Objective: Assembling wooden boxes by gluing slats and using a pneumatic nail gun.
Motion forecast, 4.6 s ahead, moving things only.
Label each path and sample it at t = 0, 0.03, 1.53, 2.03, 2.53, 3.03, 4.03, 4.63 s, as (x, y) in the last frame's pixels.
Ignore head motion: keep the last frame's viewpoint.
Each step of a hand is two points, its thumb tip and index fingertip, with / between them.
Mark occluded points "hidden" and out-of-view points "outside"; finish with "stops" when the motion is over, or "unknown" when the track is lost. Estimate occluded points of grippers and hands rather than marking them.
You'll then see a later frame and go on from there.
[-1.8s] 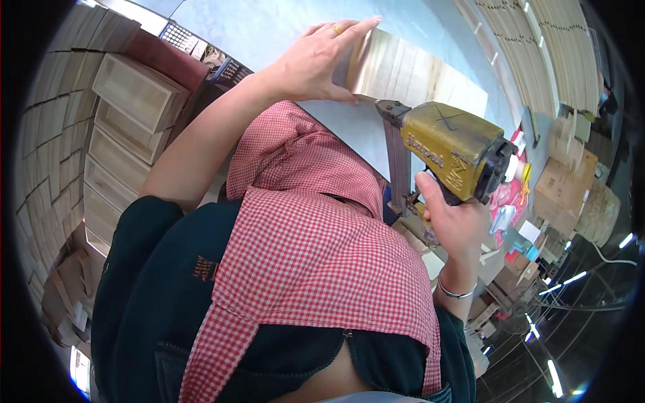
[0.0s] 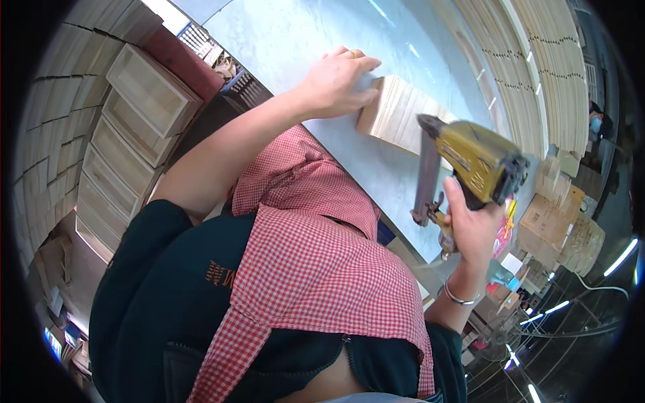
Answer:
yellow pneumatic nail gun: (476, 161) (481, 166) (470, 238) stops
wooden box with bottom: (405, 116) (405, 115) (444, 102) (430, 111) (415, 116) (409, 112) (422, 119) (401, 114)
left hand: (363, 98)/(376, 62) (362, 95)/(375, 62) (366, 64)/(373, 41) (344, 71)/(356, 46) (357, 93)/(382, 70) (428, 174)/(455, 154) (420, 174)/(453, 162) (416, 176)/(420, 155)
right hand: (447, 181)/(456, 175) (453, 187)/(462, 182) (475, 168)/(483, 156) (456, 183)/(466, 168) (442, 182)/(444, 172) (440, 161)/(434, 160) (438, 164)/(437, 159) (444, 143)/(444, 139)

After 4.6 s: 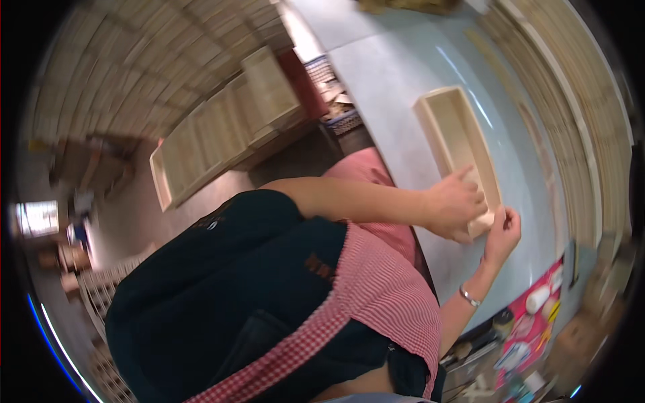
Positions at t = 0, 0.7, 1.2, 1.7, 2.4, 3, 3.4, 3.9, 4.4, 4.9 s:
wooden box with bottom: (459, 156) (220, 97) (237, 103) (239, 95) stops
folding wooden slat frame: (509, 86) (509, 86) (509, 86) (533, 134) (549, 184) (516, 140) (506, 160) (503, 122) (468, 144) (465, 143)
left hand: (465, 229)/(473, 209) (258, 140)/(257, 136) (258, 137)/(260, 135) (264, 136)/(265, 127) (376, 77)/(379, 75) (440, 33)/(468, 20) (443, 38)/(453, 40) (422, 69)/(429, 64) (440, 102)/(444, 86) (442, 107)/(447, 87)
right hand: (499, 210)/(500, 208) (362, 155)/(367, 148) (363, 167)/(368, 159) (404, 174)/(407, 165) (553, 223)/(559, 213) (526, 267)/(532, 260) (512, 290)/(521, 283) (500, 220)/(504, 208) (464, 181)/(470, 173) (462, 171)/(470, 166)

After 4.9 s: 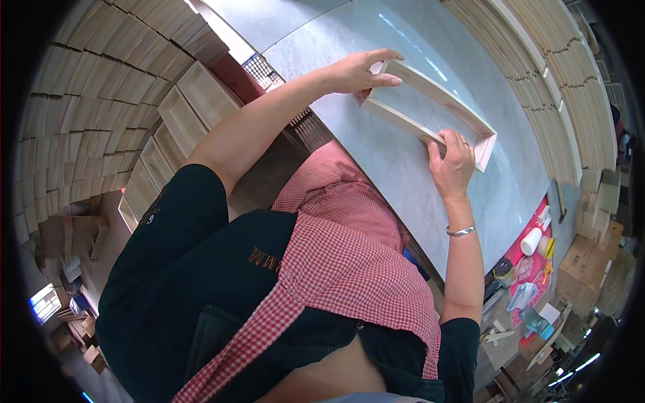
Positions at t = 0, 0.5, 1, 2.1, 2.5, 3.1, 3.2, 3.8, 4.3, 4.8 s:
tan rubber band: hidden hidden hidden (337, 6) (424, 60) (412, 74) (427, 82) (501, 139) (373, 90) (424, 110)
left hand: (399, 84)/(399, 60) (380, 111)/(399, 78) (370, 113)/(398, 79) (386, 116)/(401, 70) (395, 119)/(406, 69) (398, 118)/(404, 81) (386, 116)/(394, 82) (366, 118)/(386, 66) (368, 118)/(386, 68) (370, 113)/(371, 93)
right hand: (431, 143)/(439, 138) (433, 144)/(440, 138) (396, 126)/(396, 98) (354, 15)/(358, 15) (427, 48)/(431, 56) (384, 117)/(387, 108) (366, 137)/(366, 118) (493, 175)/(507, 152) (473, 131)/(487, 120) (453, 122)/(467, 108)

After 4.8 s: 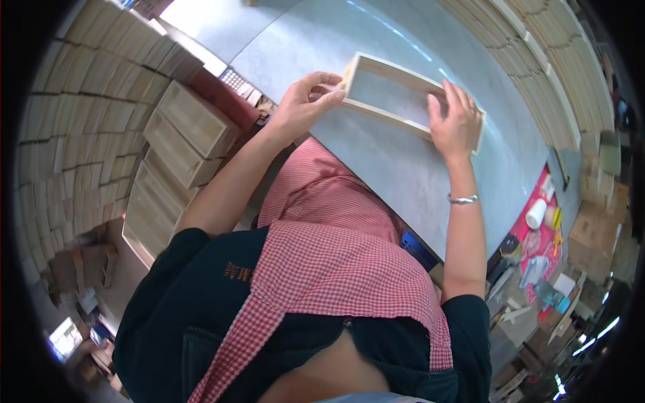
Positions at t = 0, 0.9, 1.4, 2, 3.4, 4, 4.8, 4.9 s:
folding wooden slat frame: (408, 101) (444, 141) (450, 144) (430, 143) (435, 133) stops
white glue bottle with red nozzle: (536, 213) (536, 213) (539, 209) (558, 217) (448, 143) (462, 115) (502, 180) (505, 188)
left hand: (340, 105)/(338, 83) (370, 104)/(373, 86) (396, 128)/(409, 108) (441, 96)/(429, 94) (406, 199)/(421, 176) (406, 199)/(422, 177) unknown
right hand: (431, 98)/(444, 81) (483, 196)/(478, 191) (532, 202)/(541, 209) (559, 219)/(555, 224) (437, 152)/(468, 132) (450, 122)/(482, 111) (496, 182)/(520, 181) (500, 190)/(523, 190)

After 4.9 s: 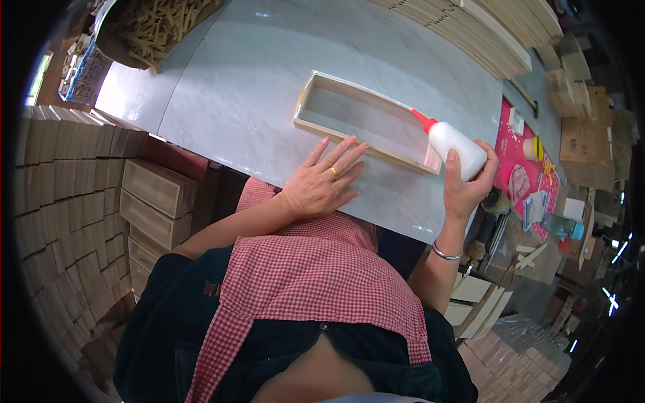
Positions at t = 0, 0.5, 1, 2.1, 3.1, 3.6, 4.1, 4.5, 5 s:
white glue bottle with red nozzle: (456, 149) (480, 169) (478, 200) (394, 164) (476, 212) (515, 158) stops
thin rectangular wooden panel: hidden hidden hidden hidden hidden hidden (469, 315) (454, 312) (455, 324)
left hand: (352, 194)/(362, 165) (349, 192)/(359, 164) (351, 190)/(359, 163) (354, 188)/(358, 166) (349, 185)/(355, 162) (340, 187)/(349, 165) (331, 177)/(341, 158) (333, 175)/(341, 156) (338, 177)/(350, 159)
right hand: (451, 152)/(478, 143) (474, 171)/(499, 165) (477, 201)/(498, 193) (394, 167)/(422, 147) (478, 213)/(496, 205) (509, 157)/(522, 166) (522, 217)/(525, 223) (447, 302)/(441, 318) (457, 313)/(452, 330)

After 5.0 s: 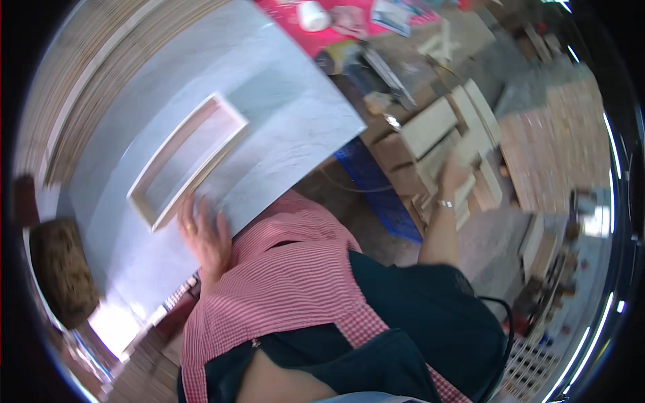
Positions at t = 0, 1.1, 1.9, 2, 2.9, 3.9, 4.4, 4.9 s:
thin rectangular wooden panel: (459, 161) (152, 194) (186, 160) (174, 169) (183, 161) stops
left hand: (220, 214)/(208, 197) (164, 226)/(157, 224) (161, 232)/(156, 232) (160, 232)/(156, 233) (157, 238)/(154, 238) (135, 212)/(125, 210) (138, 220)/(138, 217) (141, 223)/(139, 220)
right hand: (451, 151)/(467, 165) (213, 151)/(162, 136) (250, 103)/(246, 97) (264, 114)/(262, 110) (259, 124)/(263, 124) (226, 102)/(226, 97) stops

